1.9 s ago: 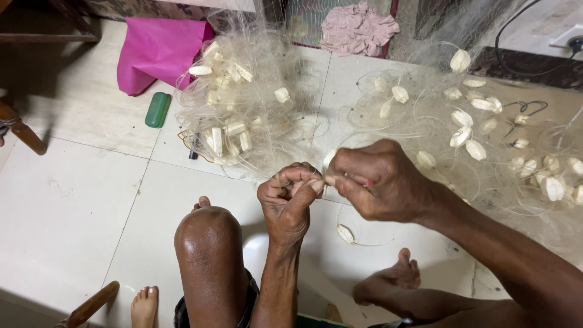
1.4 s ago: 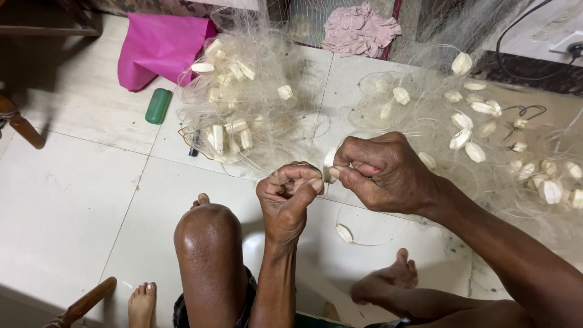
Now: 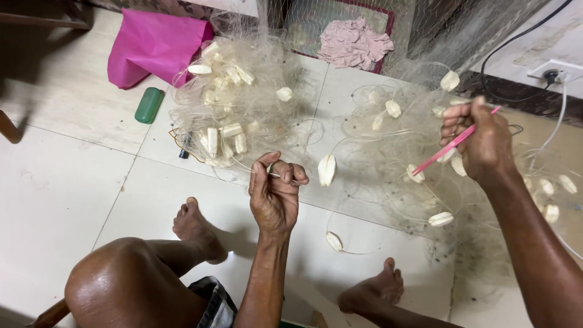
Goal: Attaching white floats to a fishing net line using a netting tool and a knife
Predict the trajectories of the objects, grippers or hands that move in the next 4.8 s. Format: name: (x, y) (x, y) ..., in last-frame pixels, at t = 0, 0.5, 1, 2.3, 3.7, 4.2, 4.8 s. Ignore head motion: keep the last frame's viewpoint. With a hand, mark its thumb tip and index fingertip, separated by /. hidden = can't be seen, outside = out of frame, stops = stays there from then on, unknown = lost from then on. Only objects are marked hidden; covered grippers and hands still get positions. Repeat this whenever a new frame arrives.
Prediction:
pink netting tool: (455, 141) (395, 221) (339, 231) hidden hidden hidden hidden
knife with dark handle: hidden hidden hidden hidden (388, 218) (365, 202) (362, 204)
white oval float: (327, 169) (320, 162) (324, 160) (316, 160) (301, 166) (313, 185) (353, 188)
clear fishing net line: (271, 174) (274, 175) (261, 169) (271, 180) (256, 178) (263, 175) (257, 173)
left hand: (258, 166)/(276, 155) (257, 166)/(276, 155) (265, 164)/(287, 157) (261, 169)/(288, 162) (242, 165)/(267, 160) (248, 165)/(267, 165) (238, 163)/(258, 161)
right hand: (483, 97)/(447, 116) (410, 182)/(403, 193) (333, 208)/(335, 210) (301, 244)/(301, 241) (375, 220)/(375, 216) (339, 196)/(345, 192) (352, 198)/(347, 177)

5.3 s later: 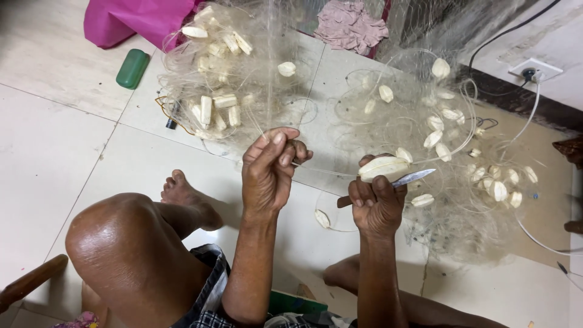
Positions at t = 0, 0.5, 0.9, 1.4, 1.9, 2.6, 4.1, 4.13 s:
knife with dark handle: (386, 186) (376, 184) (369, 200) (338, 187) (386, 220) (348, 159) (331, 152) (332, 153)
white oval float: (383, 168) (365, 161) (334, 135) (332, 133) (306, 121) (303, 122) (298, 123) (298, 123)
clear fishing net line: (293, 164) (275, 144) (284, 146) (287, 150) (287, 157) (286, 152) (293, 154) (293, 154)
left hand: (277, 137)/(293, 131) (289, 142)/(308, 136) (302, 149)/(317, 144) (311, 158)/(323, 151) (326, 160)/(318, 148) (337, 165)/(315, 144) (321, 153)/(322, 149) (319, 152)/(321, 149)
right hand: (380, 176)/(381, 163) (394, 164)/(376, 167) (338, 182)/(342, 180) (306, 182)/(307, 183) (349, 227)/(347, 223) (347, 165)/(332, 164) (335, 148)/(325, 168) (335, 148)/(326, 170)

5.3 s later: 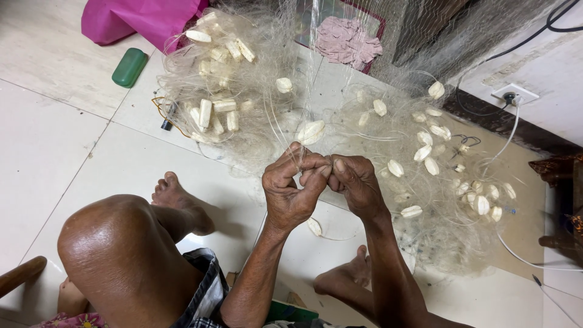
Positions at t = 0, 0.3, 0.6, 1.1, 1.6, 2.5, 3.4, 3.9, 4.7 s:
knife with dark handle: hidden hidden (376, 194) (361, 201) (376, 187) (399, 189) (398, 188) (399, 192) (388, 195)
white oval float: (311, 132) (310, 135) (326, 146) (366, 146) (425, 153) (444, 174) (435, 172) (435, 175) (422, 176)
clear fishing net line: (299, 162) (294, 158) (271, 149) (302, 151) (329, 158) (298, 137) (306, 156) (305, 153) (307, 145)
left hand: (329, 166)/(329, 165) (322, 164)/(323, 163) (281, 147)/(300, 141) (309, 149)/(325, 141) (319, 148)/(336, 142) (278, 128)/(289, 127) (301, 128)/(309, 124) (326, 142)/(328, 133) (300, 137)/(302, 139)
right hand: (338, 158)/(334, 187) (332, 176)/(331, 205) (347, 192)/(357, 194) (354, 188)/(345, 169) (368, 160)/(382, 162) (416, 164)/(425, 169) (420, 168)/(432, 161) (415, 172)/(430, 162) (404, 174)/(414, 161)

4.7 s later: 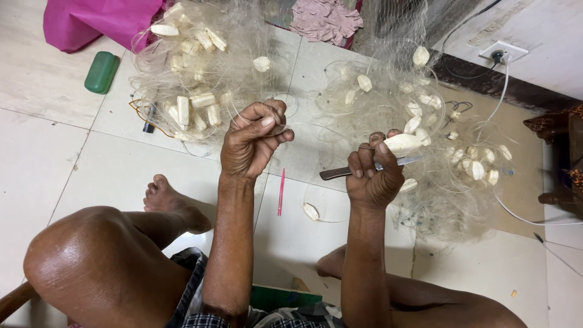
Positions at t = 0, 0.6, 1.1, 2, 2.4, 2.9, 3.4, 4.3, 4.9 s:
knife with dark handle: (370, 168) (363, 172) (360, 185) (354, 184) (345, 181) (334, 178) (329, 178) (338, 185) (340, 186)
white oval float: (402, 144) (385, 150) (368, 166) (359, 162) (347, 157) (334, 154) (322, 156) (335, 170) (338, 170)
clear fishing net line: (281, 127) (283, 121) (292, 120) (266, 138) (259, 143) (254, 144) (262, 151) (256, 147) (258, 147)
left hand: (270, 118)/(273, 121) (259, 111)/(263, 115) (281, 122)/(287, 106) (255, 132)/(262, 133) (241, 132)/(246, 136) (247, 136)/(246, 137) (264, 138)/(265, 131) (286, 150)/(290, 151) (294, 156)/(295, 155)
right hand: (383, 145)/(393, 130) (383, 148)/(382, 141) (363, 169)/(367, 152) (354, 168)/(359, 151) (341, 161)/(355, 144) (329, 160)/(342, 142) (314, 162)/(328, 139) (327, 184)/(341, 146) (330, 185)/(343, 147)

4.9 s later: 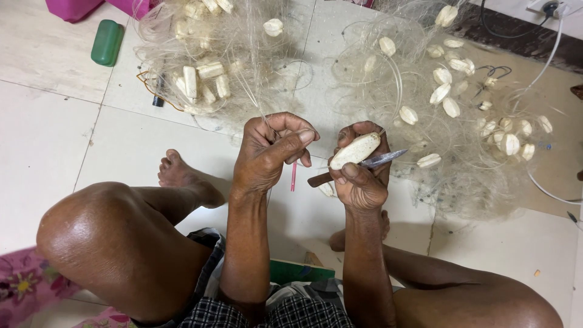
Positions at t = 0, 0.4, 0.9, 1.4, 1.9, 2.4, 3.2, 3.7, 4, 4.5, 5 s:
knife with dark handle: (357, 167) (359, 166) (352, 162) (345, 159) (342, 147) hidden hidden hidden hidden (358, 171) (351, 164)
white oval float: (355, 150) (356, 149) (350, 141) (352, 131) (349, 118) (347, 120) (345, 126) (341, 128) (354, 132) (353, 124) (365, 126)
clear fishing net line: (270, 126) (272, 127) (276, 127) (284, 134) (294, 135) (296, 137) (294, 137) (295, 136) (286, 130) (292, 129) (295, 129)
left hand: (307, 135)/(308, 134) (313, 138)/(312, 137) (318, 132)/(317, 134) (323, 131)/(323, 132) (336, 139)/(335, 140) (339, 142)/(338, 147) (338, 152)/(339, 151) (335, 155)/(335, 154) (315, 129)/(328, 137) (318, 128)/(328, 132) (326, 141)/(326, 140)
right hand: (347, 167)/(361, 124) (346, 164)/(360, 122) (382, 142)/(356, 161) (340, 162)/(326, 171) (343, 152)/(330, 163) (355, 150)/(334, 169) (354, 151)/(335, 176) (342, 160)/(336, 188) (362, 161)/(347, 179) (333, 156)/(336, 147) (341, 154)/(339, 150)

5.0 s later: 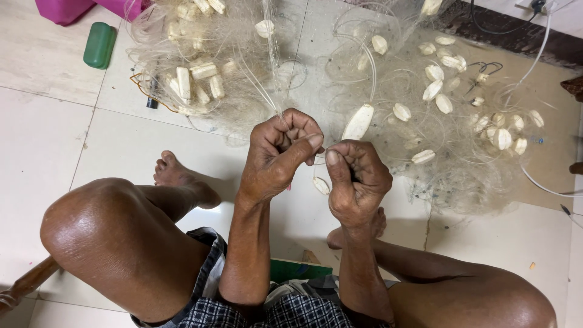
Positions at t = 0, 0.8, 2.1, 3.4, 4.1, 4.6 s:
knife with dark handle: (344, 162) (333, 151) hidden hidden hidden hidden
white oval float: (357, 124) (343, 122) (343, 124) (344, 116) (340, 119) (346, 122)
clear fishing net line: (286, 128) (286, 134) (294, 142) (296, 133) (299, 134) (303, 140)
left hand: (318, 139)/(318, 139) (318, 147)/(318, 147) (331, 159)/(331, 157) (320, 140)/(325, 146) (324, 142)/(330, 150) (333, 154)/(334, 159)
right hand: (334, 152)/(331, 148) (327, 155)/(322, 165) (337, 149)/(323, 179) (329, 149)/(321, 161) (339, 150)/(320, 168) (344, 153)/(326, 178)

